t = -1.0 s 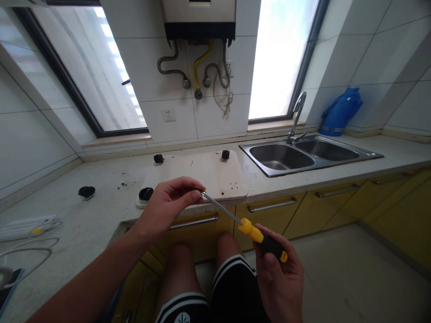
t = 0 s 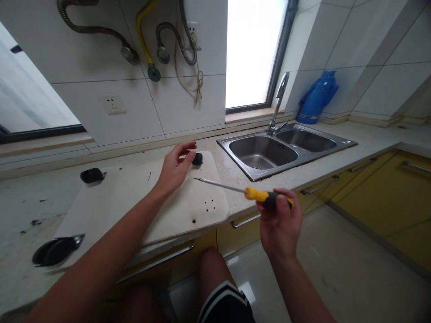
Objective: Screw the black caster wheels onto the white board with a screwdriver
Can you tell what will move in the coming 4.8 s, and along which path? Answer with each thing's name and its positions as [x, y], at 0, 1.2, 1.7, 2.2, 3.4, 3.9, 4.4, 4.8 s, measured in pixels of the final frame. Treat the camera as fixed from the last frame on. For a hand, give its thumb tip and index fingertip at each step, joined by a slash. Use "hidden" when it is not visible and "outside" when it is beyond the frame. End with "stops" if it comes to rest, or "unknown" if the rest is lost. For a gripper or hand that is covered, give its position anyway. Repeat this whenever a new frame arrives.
yellow and black screwdriver: [253, 194] [203, 130] [201, 134] [201, 134] [203, 136] [202, 140] [198, 144] [195, 144]
small dark screw: [197, 179] [206, 157] [202, 159] [201, 159] [200, 160] [197, 161] [194, 162] [192, 162]
left hand: [197, 152]/[197, 146] [198, 164]/[200, 153] stops
right hand: [279, 193]/[276, 192] [200, 111]/[193, 104] [194, 115]/[191, 106] [194, 116]/[189, 112] [198, 115]/[203, 117] [197, 121]/[195, 120] [197, 132]/[189, 125] [188, 134]/[187, 129]

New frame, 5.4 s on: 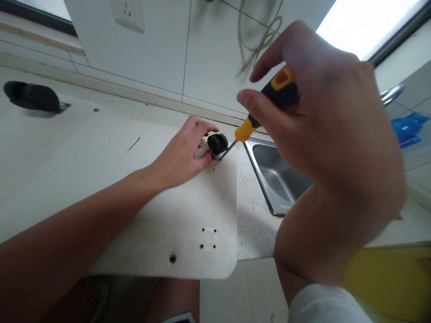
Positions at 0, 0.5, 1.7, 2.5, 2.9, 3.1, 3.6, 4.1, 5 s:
yellow and black screwdriver: [246, 129] [248, 131] [250, 131] [244, 127] [240, 126] [240, 131] [236, 124] stops
right hand: [251, 93]/[254, 81] [244, 116]/[245, 91] [242, 113]/[254, 89] [238, 98]/[258, 94] [232, 93]/[258, 95] [239, 100]/[229, 85] [236, 81]/[222, 61] [239, 91]/[217, 34] [243, 103]/[225, 55]

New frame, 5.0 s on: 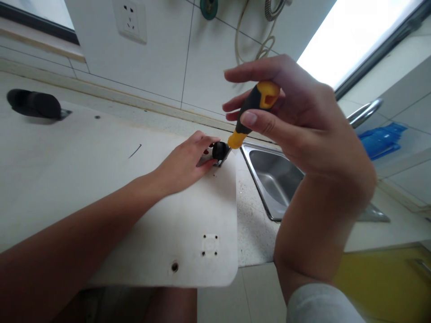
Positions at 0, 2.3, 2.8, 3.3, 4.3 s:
yellow and black screwdriver: [238, 136] hidden hidden outside hidden
left hand: [215, 160]/[223, 144] outside outside unknown

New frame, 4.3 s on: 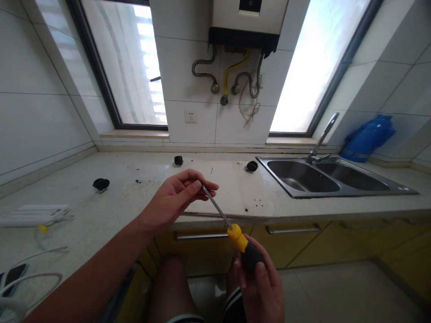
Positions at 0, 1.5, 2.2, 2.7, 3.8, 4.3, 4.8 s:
yellow and black screwdriver: [236, 236] [237, 238] [291, 167] [253, 136] [248, 144] stops
small dark screw: [203, 186] [204, 187] [259, 133] [243, 148] [244, 161] stops
left hand: [205, 182]/[206, 184] [206, 183]/[208, 186] [248, 187]/[250, 183] [260, 178]/[263, 170] [262, 180]/[265, 176] stops
right hand: [261, 261]/[246, 238] [250, 268]/[249, 243] [301, 180]/[304, 171] [254, 124]/[261, 132] [244, 130]/[249, 136] stops

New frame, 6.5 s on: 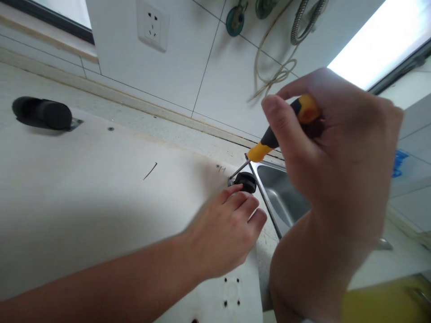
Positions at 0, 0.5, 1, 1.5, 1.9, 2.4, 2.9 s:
yellow and black screwdriver: [259, 151] [259, 155] [263, 148] [267, 157] [265, 153] [261, 156] [265, 156]
right hand: [270, 100]/[270, 103] [283, 119]/[271, 100] [272, 114]/[267, 100] [283, 129]/[276, 101] [284, 119]/[280, 104] [274, 134]/[278, 109] [276, 139]/[278, 98]

